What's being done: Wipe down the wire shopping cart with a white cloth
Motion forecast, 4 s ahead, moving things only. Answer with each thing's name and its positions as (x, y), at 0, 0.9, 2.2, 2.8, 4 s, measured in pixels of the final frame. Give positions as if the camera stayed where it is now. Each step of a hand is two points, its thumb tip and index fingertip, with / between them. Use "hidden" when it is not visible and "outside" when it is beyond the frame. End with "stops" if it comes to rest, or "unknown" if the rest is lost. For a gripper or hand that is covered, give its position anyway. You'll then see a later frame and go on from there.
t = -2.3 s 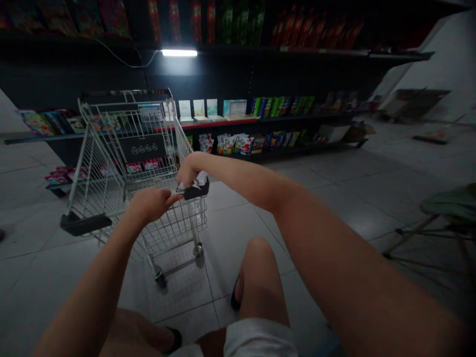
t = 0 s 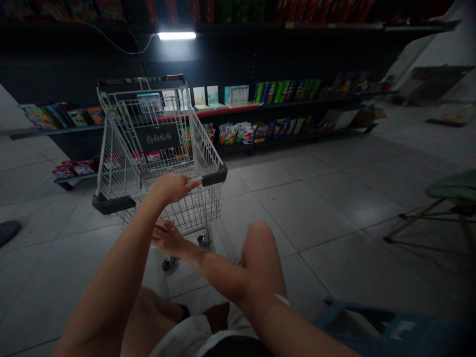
wire shopping cart: (158, 167) (160, 164) (156, 168) (138, 178) (131, 176)
white cloth: (158, 234) (203, 229) (198, 146) (181, 144) (180, 241)
left hand: (201, 181)/(185, 192) (201, 180)/(185, 191) (190, 198)/(172, 210) (130, 206)/(129, 213) (161, 226)/(146, 233)
right hand: (153, 241)/(146, 242) (204, 234)/(199, 235) (204, 145)/(195, 147) (187, 146)/(176, 142) (180, 243)/(175, 236)

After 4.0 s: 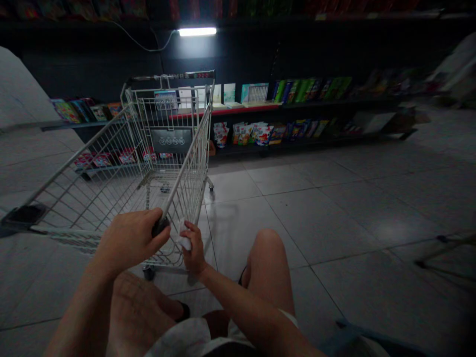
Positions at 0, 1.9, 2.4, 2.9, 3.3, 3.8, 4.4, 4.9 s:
wire shopping cart: (141, 174) (114, 174) (114, 174) (116, 173) (122, 175) (128, 177) (142, 179) (161, 181)
white cloth: (185, 241) hidden hidden (170, 195) (158, 196) (156, 191) (165, 176) (169, 189)
left hand: (167, 227)/(152, 232) (165, 236)/(144, 240) (163, 236)/(143, 243) (164, 236)/(140, 244) (141, 241)/(120, 247) (107, 247)/(89, 248) (105, 233)/(96, 247) (98, 231)/(88, 246)

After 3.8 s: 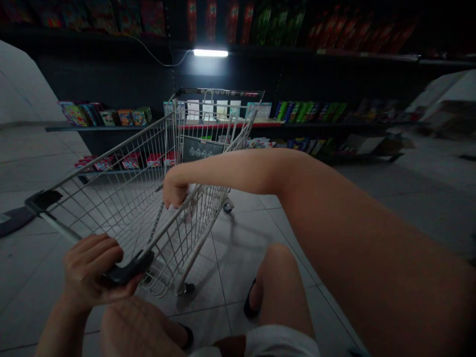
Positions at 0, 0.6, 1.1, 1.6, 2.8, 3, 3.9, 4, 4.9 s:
wire shopping cart: (160, 188) (173, 191) (190, 194) (206, 198) (203, 192) (200, 191) stops
white cloth: (186, 204) (188, 188) (203, 204) (214, 212) (242, 166) (264, 154) (245, 208) (264, 190) (203, 237)
left hand: (137, 265)/(120, 266) (137, 249)/(123, 264) (129, 247)/(114, 263) (153, 236)/(137, 243) (184, 199)/(172, 208) (186, 197)/(172, 207) (180, 196)/(169, 204) stops
right hand: (168, 182)/(176, 195) (156, 166)/(162, 169) (209, 208)/(198, 206) (217, 218)/(207, 216) (244, 170)/(234, 164) (262, 164)/(255, 152) (247, 209)/(245, 200) (266, 195)/(265, 185) (210, 225)/(212, 221)

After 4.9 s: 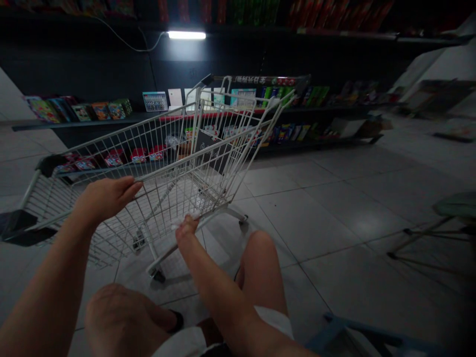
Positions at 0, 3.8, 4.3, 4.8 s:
wire shopping cart: (164, 178) (157, 185) (174, 176) (180, 174)
white cloth: (181, 227) (255, 111) (250, 151) (305, 115)
left hand: (141, 186)/(130, 196) (98, 187)/(107, 186) (229, 163)/(216, 160) (219, 158)/(202, 166)
right hand: (187, 215)/(190, 211) (262, 111)/(250, 103) (257, 153)/(246, 150) (293, 122)/(288, 117)

